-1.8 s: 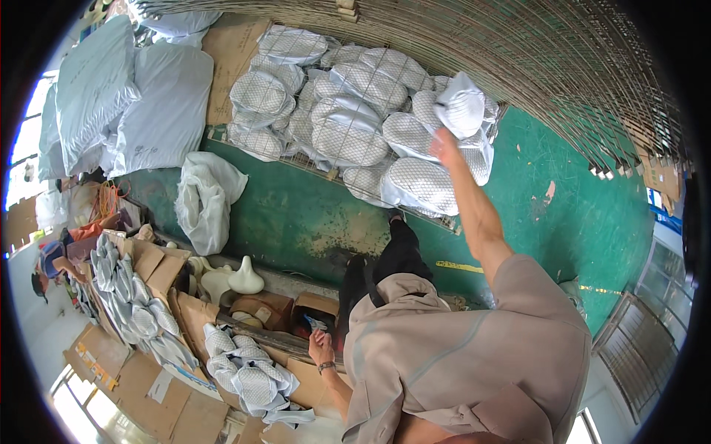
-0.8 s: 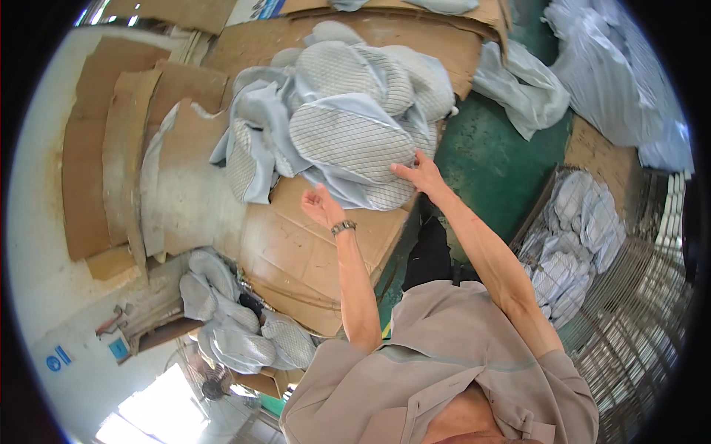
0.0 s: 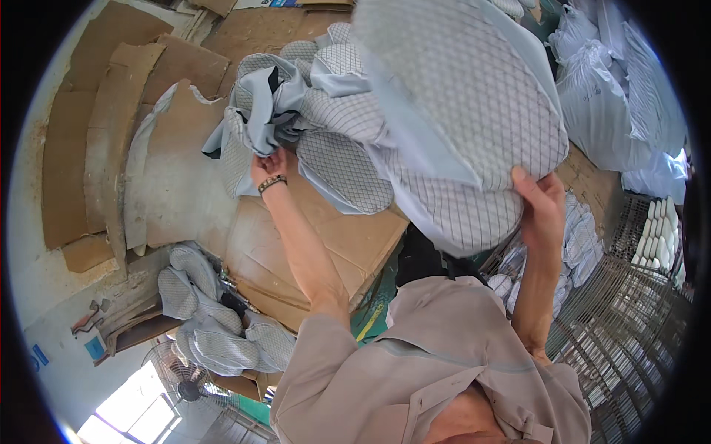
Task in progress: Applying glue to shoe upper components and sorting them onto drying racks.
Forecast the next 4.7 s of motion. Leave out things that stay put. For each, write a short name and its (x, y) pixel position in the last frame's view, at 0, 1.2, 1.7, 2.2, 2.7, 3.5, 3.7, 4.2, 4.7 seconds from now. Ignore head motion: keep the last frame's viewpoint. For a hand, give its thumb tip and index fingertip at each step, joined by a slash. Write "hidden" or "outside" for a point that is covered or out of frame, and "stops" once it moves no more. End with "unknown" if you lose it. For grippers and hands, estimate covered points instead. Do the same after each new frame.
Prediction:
bunch of quilted shoe uppers: (461, 117) (574, 281) (566, 330) (553, 321) stops
bunch of quilted shoe uppers: (244, 144) (567, 195) (566, 279) (551, 283) stops
white quilted shoe upper: hidden hidden hidden hidden (398, 83) (562, 132) (583, 200) (577, 273) (603, 324)
left hand: (257, 150)/(263, 147) (584, 181)/(581, 176) (548, 332)/(546, 324) (528, 241)/(527, 232) (434, 156)/(428, 139) (530, 144)/(541, 129) (555, 230)/(566, 217) (486, 200)/(470, 188) (499, 278)/(506, 266)
right hand: (520, 173)/(519, 153) (601, 294)/(597, 288) (556, 353)/(551, 358) (513, 292)/(509, 289) (508, 277)/(506, 273) (550, 221)/(537, 200) (567, 212)/(562, 201) (573, 288)/(579, 275) (594, 333)/(602, 315)

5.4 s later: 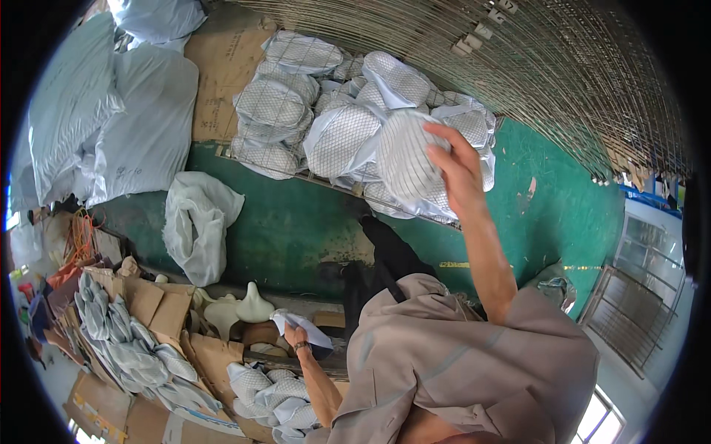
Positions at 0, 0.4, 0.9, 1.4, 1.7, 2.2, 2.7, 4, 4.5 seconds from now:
white quilted shoe upper: (411, 158) (385, 88) (391, 160) stops
white quilted shoe upper: (300, 327) (290, 295) (287, 286) (318, 207) (314, 173) (224, 306) (239, 311) (278, 164) (312, 70)
pair of quilted shoe uppers: hidden hidden hidden hidden (289, 410) (295, 409) (287, 423) (223, 344) (223, 311)
left hand: (297, 328)/(288, 319) (293, 326)/(280, 317) (296, 290)/(286, 280) (286, 293)/(271, 286) (290, 364)/(294, 361) (318, 397)/(322, 379) (315, 419)/(316, 407) (209, 383)/(214, 359) (204, 349)/(214, 332)
right hand: (426, 149)/(422, 126) (422, 93)/(421, 84) (362, 220)/(369, 208) (335, 204)/(329, 200) (288, 243)/(285, 235) (231, 381)/(229, 373) (244, 376)/(244, 370) (243, 172)/(246, 159) (318, 93)/(320, 98)

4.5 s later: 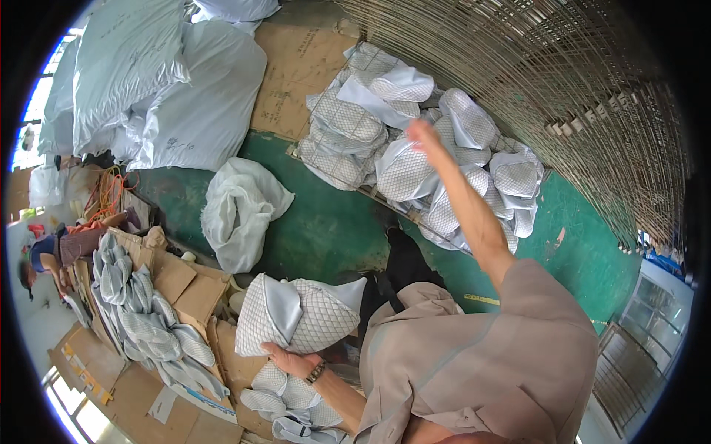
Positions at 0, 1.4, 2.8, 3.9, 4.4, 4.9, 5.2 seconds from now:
pair of quilted shoe uppers: (298, 314) (388, 103) stops
white quilted shoe upper: hidden hidden (300, 297) (323, 134) (411, 166) stops
black-lined quilted shoe upper: hidden hidden (280, 406) (291, 338) (300, 304) (297, 272) (293, 285)
left hand: (260, 345)/(266, 328) (326, 319)/(319, 320) (303, 351)/(295, 334) (271, 339)/(280, 336) (277, 310)/(285, 294) (271, 273)/(279, 259) (265, 287)/(278, 270)
right hand: (411, 120)/(409, 124) (358, 249)/(352, 235) (300, 341)/(285, 319) (404, 140)/(392, 99) (413, 160)/(419, 141) (555, 148)/(567, 136) (515, 181)/(529, 165)

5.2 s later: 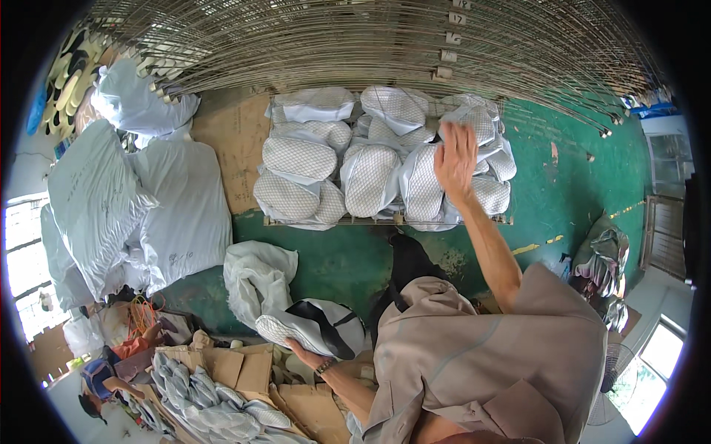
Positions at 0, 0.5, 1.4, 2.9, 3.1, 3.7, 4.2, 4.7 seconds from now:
black-lined quilted shoe upper: (311, 330) (310, 301) (364, 242) hidden hidden hidden hidden hidden
left hand: (286, 341)/(293, 323) (288, 307)/(287, 299) (344, 369)/(345, 363) outside outside/(393, 443) (423, 435)/(424, 440) outside outside
right hand: (445, 146)/(446, 123) (366, 265)/(365, 247) (364, 206)/(360, 200) outside/(372, 433) outside/(375, 440) outside outside outside

